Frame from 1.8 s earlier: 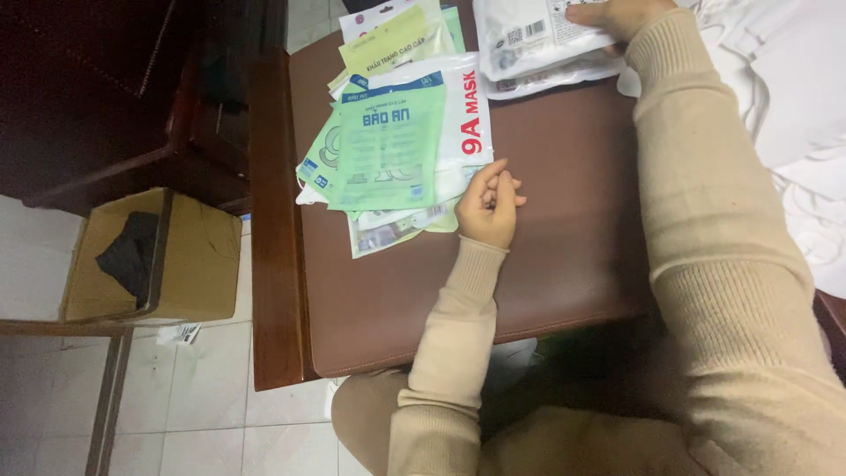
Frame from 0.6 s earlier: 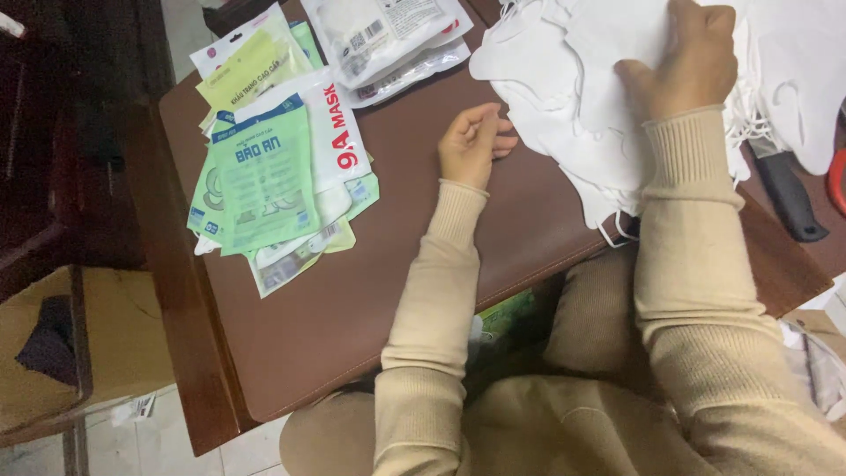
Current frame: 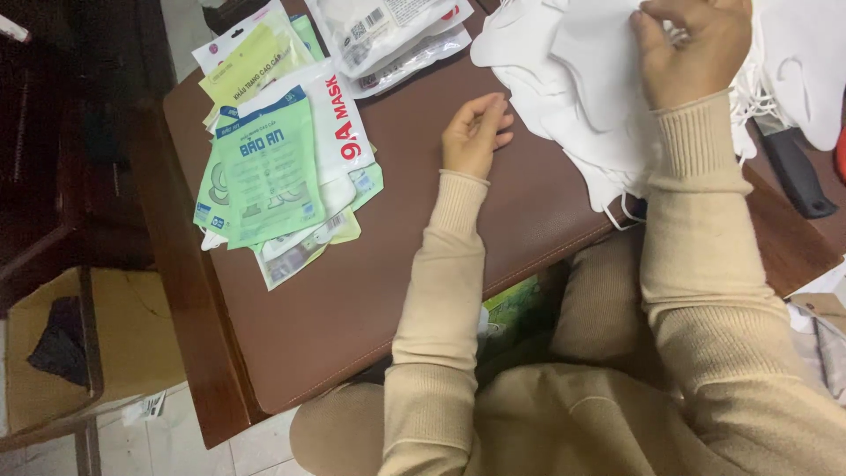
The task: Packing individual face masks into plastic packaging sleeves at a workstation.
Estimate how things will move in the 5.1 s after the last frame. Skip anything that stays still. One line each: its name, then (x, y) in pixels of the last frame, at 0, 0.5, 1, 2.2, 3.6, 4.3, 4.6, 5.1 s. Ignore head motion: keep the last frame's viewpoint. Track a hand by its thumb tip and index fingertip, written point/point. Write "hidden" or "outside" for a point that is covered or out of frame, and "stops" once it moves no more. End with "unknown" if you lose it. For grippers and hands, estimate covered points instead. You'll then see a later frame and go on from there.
stack of white face masks: hidden (503, 104) (515, 123) (508, 119) (508, 123) (509, 114) (502, 112) (498, 129)
white folded face mask: (603, 56) (503, 104) (515, 123) hidden hidden hidden hidden hidden
white folded face mask: hidden hidden (597, 57) (508, 110) hidden hidden hidden hidden
white folded face mask: hidden hidden hidden (615, 34) (508, 114) hidden hidden hidden
white folded face mask: hidden hidden hidden hidden (611, 35) (507, 97) (503, 95) hidden
white folded face mask: hidden hidden hidden hidden hidden (608, 48) (597, 47) (533, 69)
left hand: (499, 103)/(499, 99) (476, 100)/(473, 91) (477, 124)/(494, 100) (468, 112)/(466, 86) (475, 115)/(480, 98) (477, 105)/(478, 99) (470, 115)/(441, 79) (462, 91)/(471, 81)
right hand: (637, 11)/(644, 7) (545, 65)/(547, 65) (650, 44)/(670, 25) (642, 21)/outside outside/(680, 14) (623, 35)/(667, 3) (659, 2)/(657, 15) (579, 42)/(597, 34)

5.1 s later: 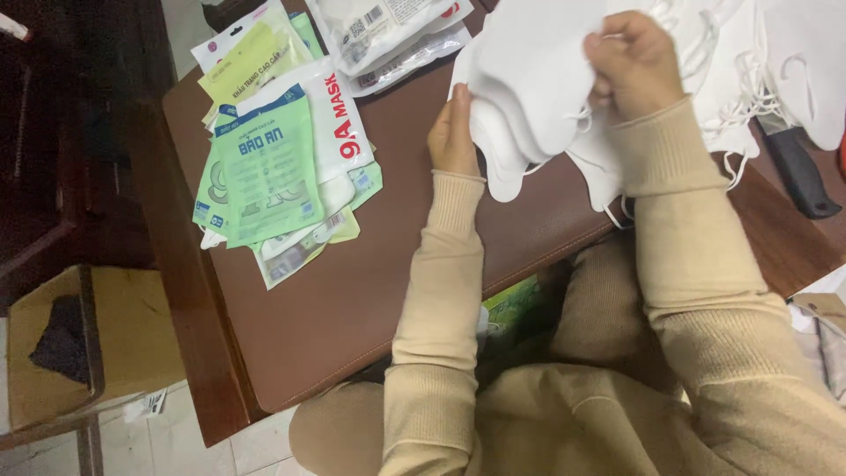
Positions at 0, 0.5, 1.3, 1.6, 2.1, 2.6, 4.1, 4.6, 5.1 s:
stack of white face masks: (500, 130) (505, 105) (500, 122) (507, 114) (502, 119) (499, 117) stops
white folded face mask: (535, 69) (507, 82) hidden hidden hidden hidden hidden hidden hidden
white folded face mask: hidden hidden (545, 62) (509, 92) (501, 109) (497, 108) hidden hidden hidden
white folded face mask: hidden hidden hidden hidden (605, 34) (611, 30) (499, 92) hidden hidden
left hand: (463, 91)/(472, 81) (465, 97)/(470, 91) (468, 98)/(475, 99) (467, 103)/(463, 87) (471, 102)/(472, 106) (468, 102)/(470, 110) (468, 98)/(470, 97) (468, 98)/(473, 102) (470, 98)/(471, 104)
right hand: (583, 41)/(600, 33) (593, 28)/(599, 30) (606, 17)/(615, 23) (560, 48)/(572, 47) (627, 16)/outside outside (603, 31)/(647, 3) (660, 2)/(672, 27) (642, 32)/(689, 1)

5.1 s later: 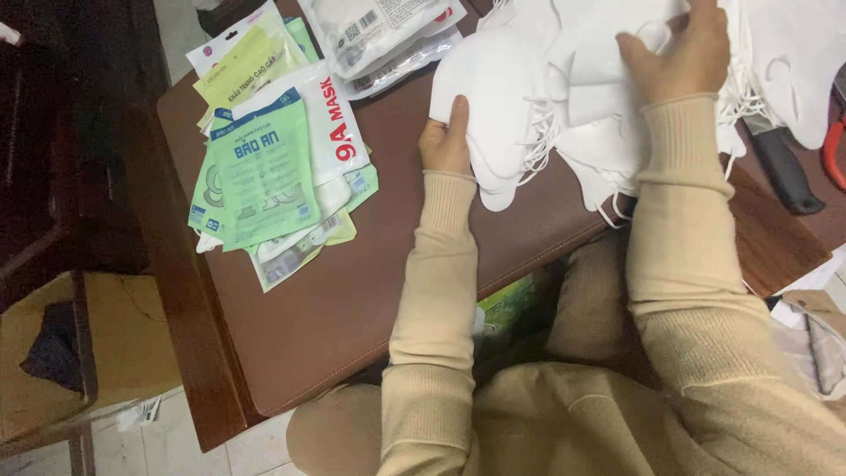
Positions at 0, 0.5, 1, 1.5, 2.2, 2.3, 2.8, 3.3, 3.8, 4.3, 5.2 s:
white folded face mask: (608, 63) (595, 56) (496, 89) (494, 92) hidden hidden hidden hidden hidden hidden hidden
white folded face mask: hidden hidden hidden (611, 45) (522, 70) (503, 82) (495, 86) (496, 86) hidden hidden hidden
white folded face mask: hidden hidden hidden hidden hidden hidden (625, 42) (620, 41) (527, 70) (497, 86) (499, 89)
left hand: (461, 99)/(463, 105) (466, 109)/(456, 86) (459, 98)/(462, 115) (460, 98)/(453, 135) (453, 93)/(466, 90) (459, 92)/(469, 90) (465, 98)/(468, 94) (466, 98)/(470, 96) (460, 93)/(472, 106) (469, 97)/(472, 97) (470, 100)/(472, 97)
right hand: (629, 34)/(673, 3) (636, 12)/(654, 13) (527, 100)/(532, 69) (631, 30)/(664, 19) (563, 43)/(577, 46) (540, 59)/(552, 59) (657, 27)/(697, 6) (673, 22)/(691, 23) (554, 61)/(572, 61) (671, 5)/outside (671, 39)/(694, 18)

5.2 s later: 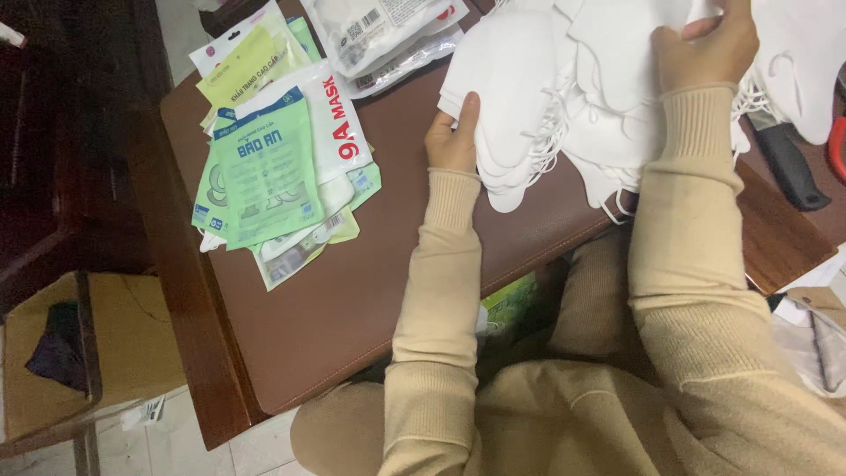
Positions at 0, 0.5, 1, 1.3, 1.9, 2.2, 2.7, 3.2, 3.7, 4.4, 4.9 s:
stack of white face masks: (502, 103) (497, 113) (500, 103) (501, 103) (502, 107) (505, 104) (502, 107) (500, 103) (490, 97) (491, 105) (485, 108)
white folded face mask: (624, 42) (533, 63) (500, 83) (501, 83) hidden hidden hidden hidden hidden hidden hidden
white folded face mask: hidden hidden (643, 35) (643, 33) (505, 82) (505, 85) (499, 88) hidden hidden hidden hidden
white folded face mask: hidden hidden hidden hidden hidden (635, 31) (581, 39) (497, 78) (482, 68) hidden hidden
white folded face mask: hidden hidden hidden hidden hidden hidden hidden hidden (602, 37) (483, 77) (478, 88)
left hand: (472, 95)/(474, 93) (463, 93)/(460, 120) (473, 98)/(471, 93) (472, 99)/(470, 95) (481, 100)/(476, 95) (483, 103)/(476, 96) (478, 100)/(469, 95) (479, 98)/(472, 90) (464, 96)/(456, 86) (465, 93)/(453, 79) (469, 103)/(465, 84)
right hand: (675, 33)/(698, 12) (575, 45)/(594, 50) (684, 11)/outside outside/(704, 9) (559, 54)/(569, 56) (666, 18)/outside (614, 16)/(641, 5) (548, 52)/(558, 52) (638, 27)/outside (518, 82)/(532, 80) (657, 11)/(656, 12)

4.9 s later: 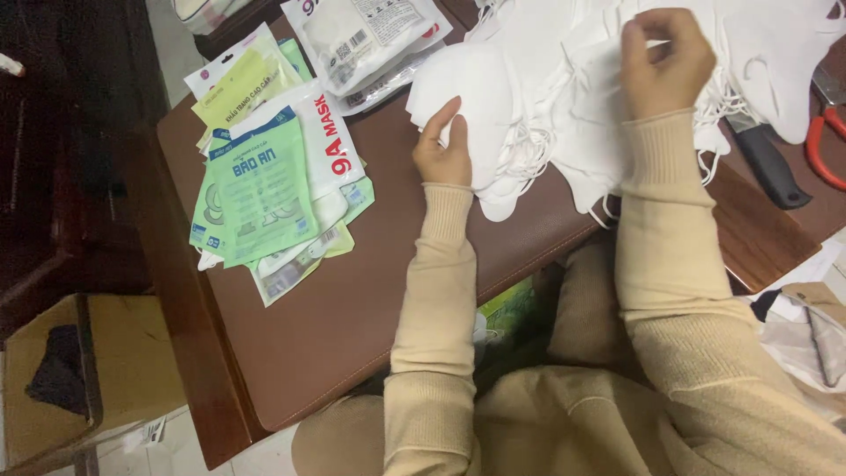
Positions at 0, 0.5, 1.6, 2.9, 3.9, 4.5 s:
stack of white face masks: (473, 122) (476, 120) (480, 118) (484, 117) (492, 124) (491, 124)
white folded face mask: hidden hidden (712, 36) (569, 49) (491, 108) (489, 108)
left hand: (458, 118)/(453, 100) (458, 118)/(454, 103) (462, 117)/(461, 101) (473, 112)/(470, 99) (471, 119)/(427, 87) (473, 119)/(445, 104)
right hand: (634, 25)/(633, 26) (579, 67)/(575, 65) (701, 71)/(697, 27) (566, 73)/(563, 68) (642, 76)/(649, 61) (631, 49)/(636, 49)

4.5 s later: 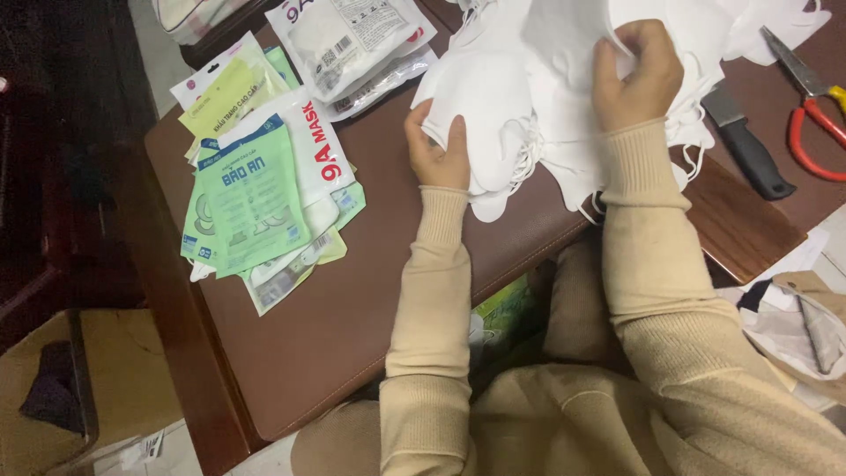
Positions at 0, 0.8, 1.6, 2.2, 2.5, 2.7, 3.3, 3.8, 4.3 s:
white folded face mask: (575, 40) (484, 85) (478, 84) (479, 102) (476, 102) (474, 102) hidden hidden hidden
white folded face mask: hidden hidden hidden (618, 42) (615, 29) (607, 28) (467, 108) (476, 109) (473, 98)
white folded face mask: hidden hidden hidden hidden hidden hidden hidden (710, 24) (729, 39)
left hand: (458, 120)/(430, 106) (438, 107)/(452, 104) (443, 116)/(445, 133) (448, 115)/(450, 132) (448, 114)/(450, 133) (449, 114)/(451, 133) (449, 116)/(443, 112) (456, 117)/(446, 119) (449, 116)/(437, 106)
right hand: (610, 45)/(615, 45) (464, 150)/(469, 126) (490, 114)/(501, 122) (614, 57)/(660, 18) (649, 42)/(664, 27) (613, 47)/(608, 41) (502, 147)/(503, 111) (676, 43)/(769, 2) outside

